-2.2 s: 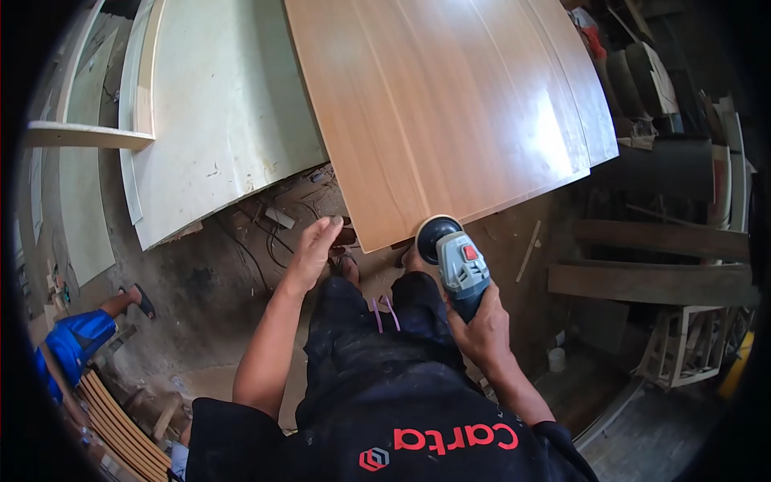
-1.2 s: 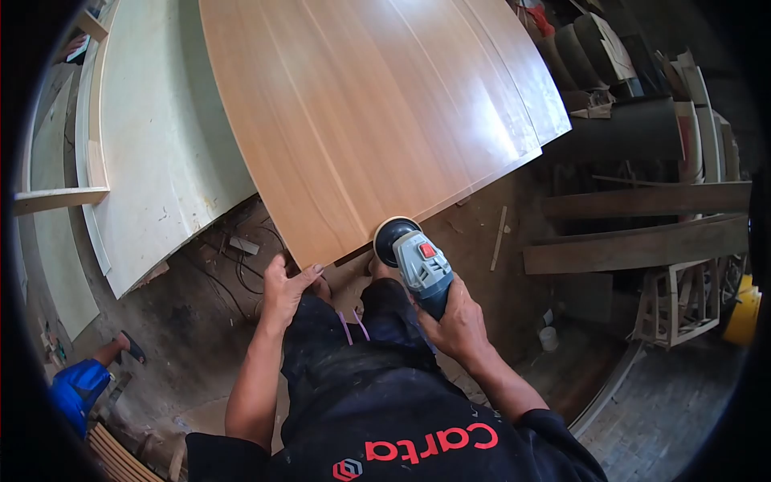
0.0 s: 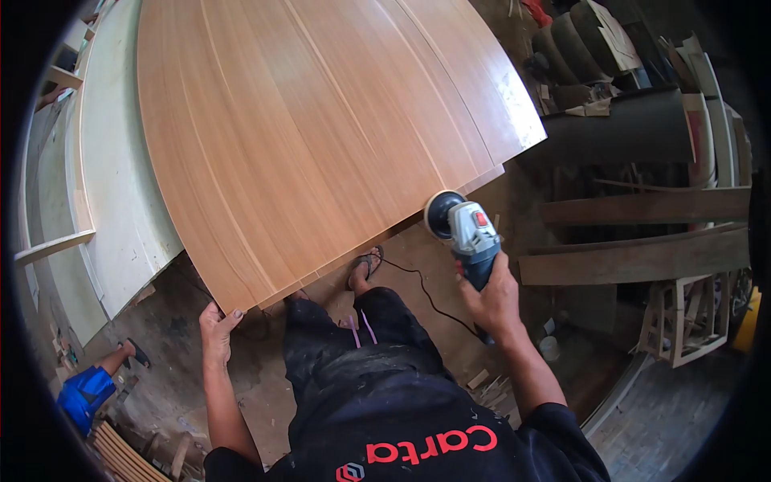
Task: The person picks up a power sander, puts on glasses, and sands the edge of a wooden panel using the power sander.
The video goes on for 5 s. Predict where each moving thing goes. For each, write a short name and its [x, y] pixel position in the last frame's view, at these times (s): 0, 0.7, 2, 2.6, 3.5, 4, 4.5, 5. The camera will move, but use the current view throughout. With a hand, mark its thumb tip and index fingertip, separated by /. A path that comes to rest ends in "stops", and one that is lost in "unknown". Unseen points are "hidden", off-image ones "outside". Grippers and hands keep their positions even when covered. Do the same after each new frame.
grey and blue power sander: [369, 292] [317, 313] [392, 275] [462, 232] [523, 192] [481, 227] [523, 197] [521, 195]
left hand: [239, 313]/[233, 299] [202, 297]/[231, 302] [246, 312]/[233, 297] [241, 312]/[232, 301] [236, 315]/[238, 308] [391, 270]/[353, 229] [474, 237]/[476, 199] [393, 217]/[401, 218]

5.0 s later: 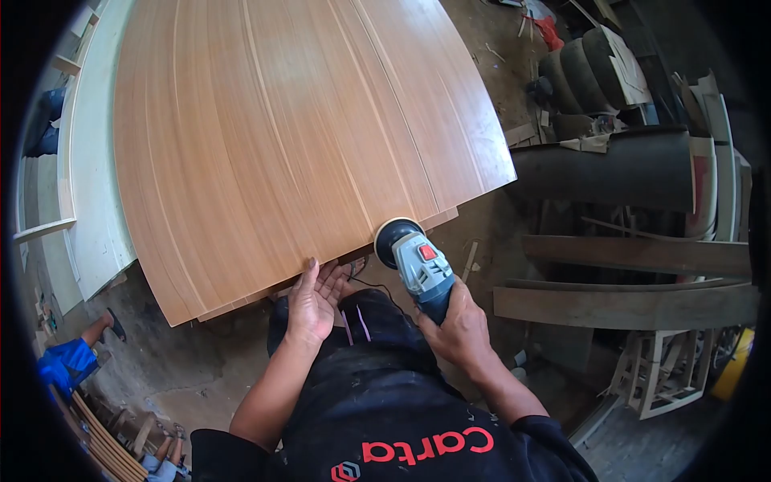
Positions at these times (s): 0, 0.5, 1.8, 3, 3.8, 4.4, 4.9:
grey and blue power sander: [463, 249] [461, 246] [253, 327] [190, 348] [189, 353] [213, 356] [189, 350]
left hand: [310, 260]/[325, 259] [311, 264]/[323, 265] [164, 323]/[184, 323] [139, 329]/[156, 328] [142, 325]/[156, 323] [169, 325]/[173, 313] [147, 307]/[175, 306]

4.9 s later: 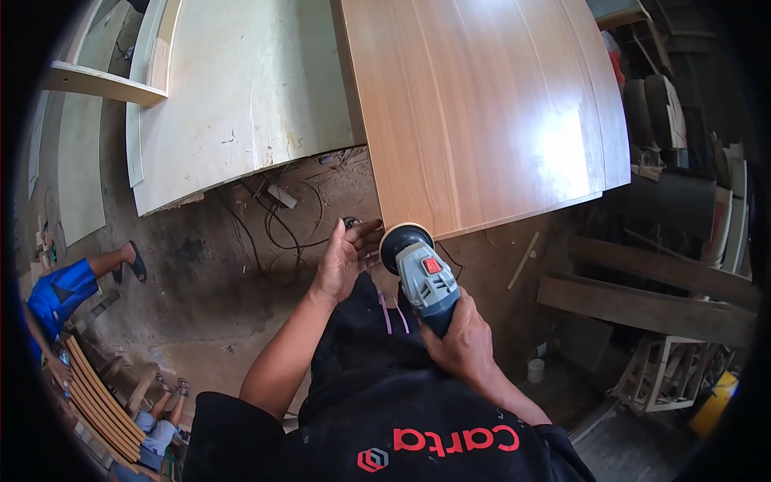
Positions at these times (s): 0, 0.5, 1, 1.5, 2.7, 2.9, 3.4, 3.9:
grey and blue power sander: [423, 276] [417, 273] [420, 274] [484, 275] [431, 284] [424, 283] [427, 283] [430, 283]
left hand: [339, 219]/[381, 224] [319, 216]/[377, 222] [318, 218]/[377, 226] [392, 237]/[395, 227] [390, 197]/[380, 207] stops
right hand: [427, 323]/[454, 288] [424, 321]/[450, 286] [424, 323]/[453, 286] [466, 321]/[499, 294] [413, 331]/[449, 305] [405, 329]/[442, 304] unknown

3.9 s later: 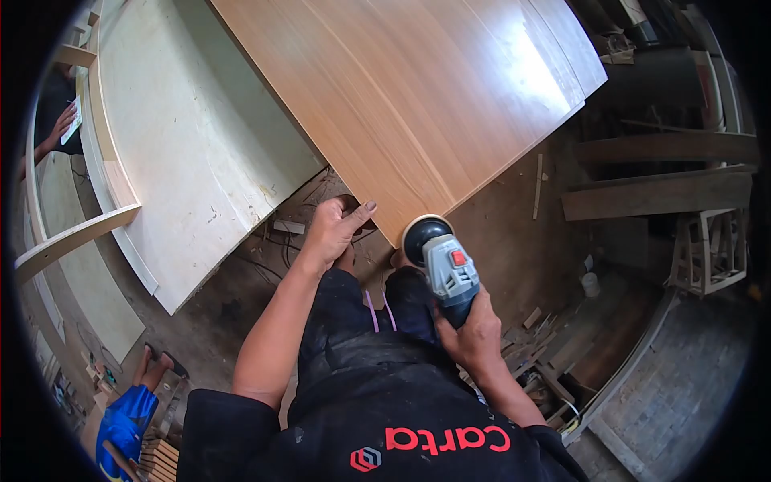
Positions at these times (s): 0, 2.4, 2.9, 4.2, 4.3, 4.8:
grey and blue power sander: [446, 268] [440, 270] [436, 271] [553, 177] [560, 171] [580, 159]
left hand: [372, 206]/[369, 214] [348, 230]/[377, 225] [347, 229]/[375, 227] [415, 235]/[389, 220] [417, 235]/[387, 219] [499, 220]/[473, 178]
right hand: [443, 316]/[471, 281] [432, 318]/[460, 284] [437, 318]/[463, 280] [562, 218]/[574, 187] [568, 211]/[579, 181] [586, 197]/[594, 172]

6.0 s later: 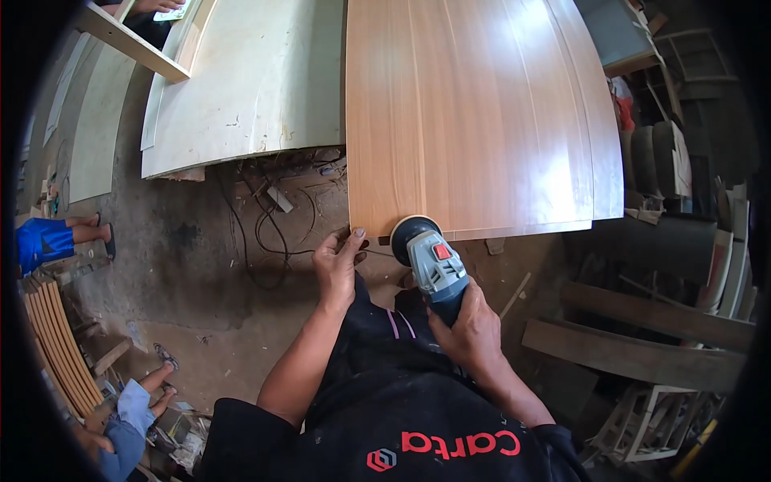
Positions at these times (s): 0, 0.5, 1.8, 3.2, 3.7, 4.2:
grey and blue power sander: [434, 264] [435, 265] [516, 262] [555, 255] [531, 257] [504, 259]
left hand: [358, 232]/[359, 231] [357, 231]/[359, 229] [356, 231]/[356, 232] [350, 234]/[337, 228] [494, 272]/[491, 228] [356, 236]/[354, 241]
right hand: [436, 313]/[464, 276] [437, 315]/[466, 280] [506, 306]/[532, 278] [549, 291]/[568, 272] unknown

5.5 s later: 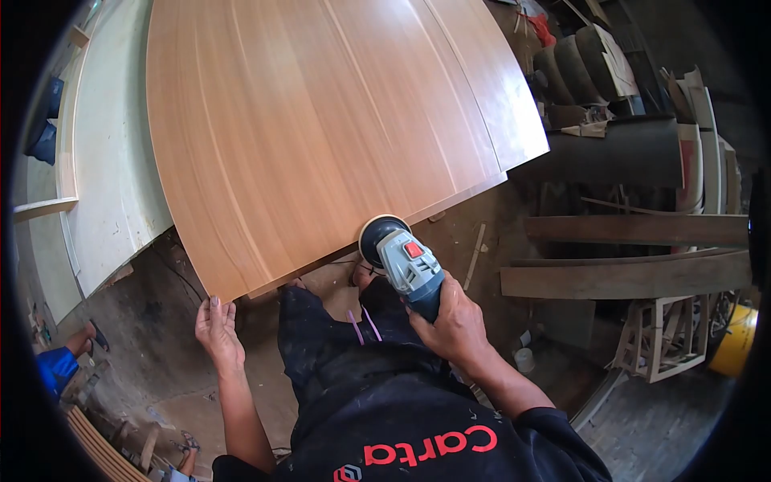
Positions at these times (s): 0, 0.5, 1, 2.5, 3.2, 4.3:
grey and blue power sander: [406, 263] [457, 236] [509, 210] [474, 227] [460, 228] [500, 209]
left hand: [213, 302]/[216, 295] [212, 302]/[214, 295] [294, 289]/[251, 272] [380, 256]/[346, 217] unknown
right hand: [416, 310]/[439, 273] [461, 283]/[484, 250] [508, 257]/[523, 231] [486, 270]/[503, 234] [473, 272]/[490, 234] [512, 250]/[525, 218]

